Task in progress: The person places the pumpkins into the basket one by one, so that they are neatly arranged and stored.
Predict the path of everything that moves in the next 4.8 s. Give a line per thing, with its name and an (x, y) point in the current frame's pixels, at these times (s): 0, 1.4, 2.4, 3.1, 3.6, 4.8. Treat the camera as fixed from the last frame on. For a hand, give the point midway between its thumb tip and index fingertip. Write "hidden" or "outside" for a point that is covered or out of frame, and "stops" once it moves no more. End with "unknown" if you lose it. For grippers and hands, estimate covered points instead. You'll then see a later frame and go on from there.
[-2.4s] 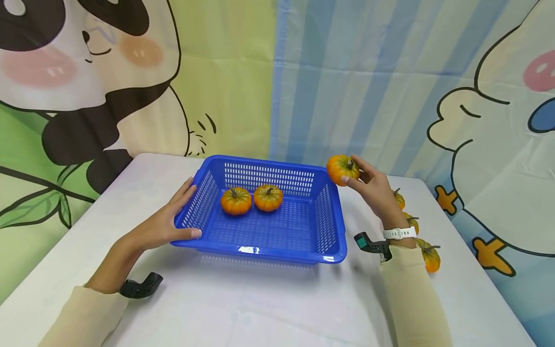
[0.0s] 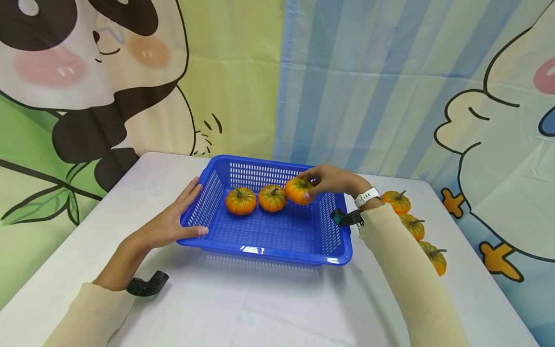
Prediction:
small orange pumpkin: (300, 191) (296, 202) stops
right hand: (298, 189) (292, 199) (291, 192) (299, 187) (314, 188) (354, 202)

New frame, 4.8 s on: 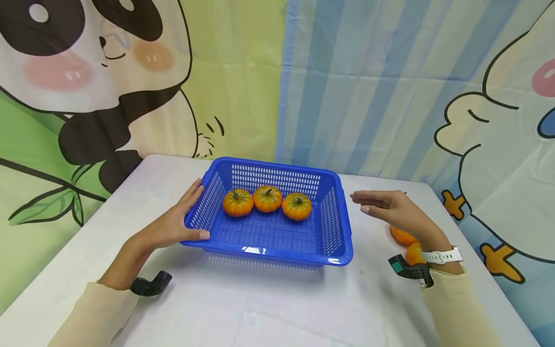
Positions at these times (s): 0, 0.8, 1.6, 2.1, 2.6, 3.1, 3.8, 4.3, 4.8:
small orange pumpkin: (420, 257) (420, 257) (420, 257) (420, 257) (425, 261) (423, 263) (411, 254) (394, 234) (374, 212)
right hand: (355, 203) (421, 221) (457, 251) (447, 256) (439, 255) (434, 258) (422, 248) (408, 227) (389, 206)

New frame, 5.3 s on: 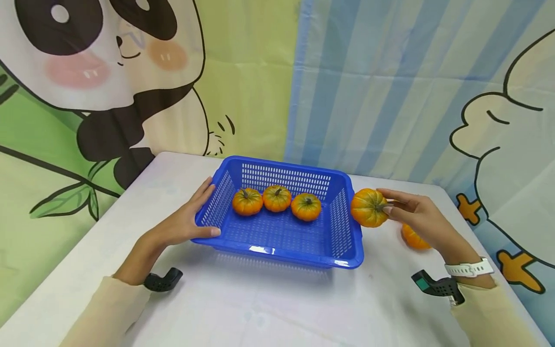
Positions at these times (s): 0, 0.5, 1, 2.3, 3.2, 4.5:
small orange pumpkin: (369, 208) (348, 197) (319, 190) (266, 193) (250, 225) (240, 230)
right hand: (379, 200) (357, 190) (326, 182) (268, 184) (247, 213) (238, 218)

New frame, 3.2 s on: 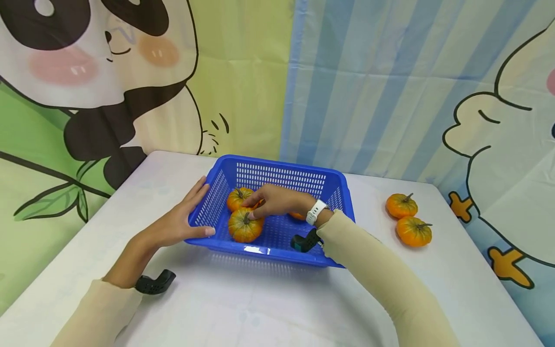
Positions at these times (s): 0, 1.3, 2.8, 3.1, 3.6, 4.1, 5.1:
small orange pumpkin: (245, 225) (235, 231) stops
right hand: (242, 213) (233, 218) (293, 188) (311, 187) (335, 192) (360, 194) (419, 205)

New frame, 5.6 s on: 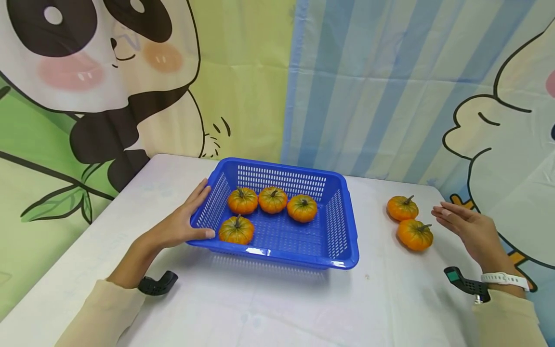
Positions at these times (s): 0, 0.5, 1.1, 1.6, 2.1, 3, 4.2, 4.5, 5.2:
small orange pumpkin: (415, 235) (415, 235) (414, 234) (407, 226) (389, 218) (374, 200) (334, 189) (321, 190) (292, 194)
right hand: (440, 210) (426, 225) (422, 227) (416, 219) (397, 210) (382, 191) (341, 179) (327, 179) (296, 182)

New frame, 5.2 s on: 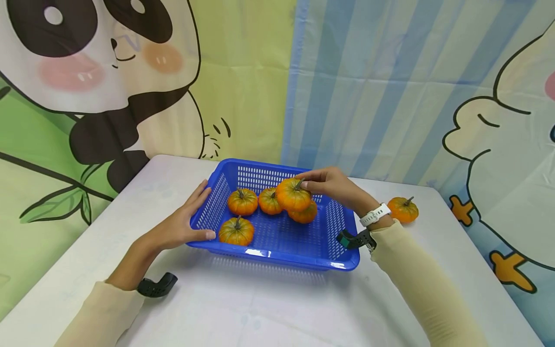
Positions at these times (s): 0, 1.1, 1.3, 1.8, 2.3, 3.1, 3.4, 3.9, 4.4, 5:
small orange pumpkin: (293, 196) (270, 219) (270, 223) (275, 233) (270, 235) stops
right hand: (296, 183) (268, 206) (269, 210) (270, 220) (271, 223) (274, 205) (280, 200) (303, 189) (341, 187) (388, 193)

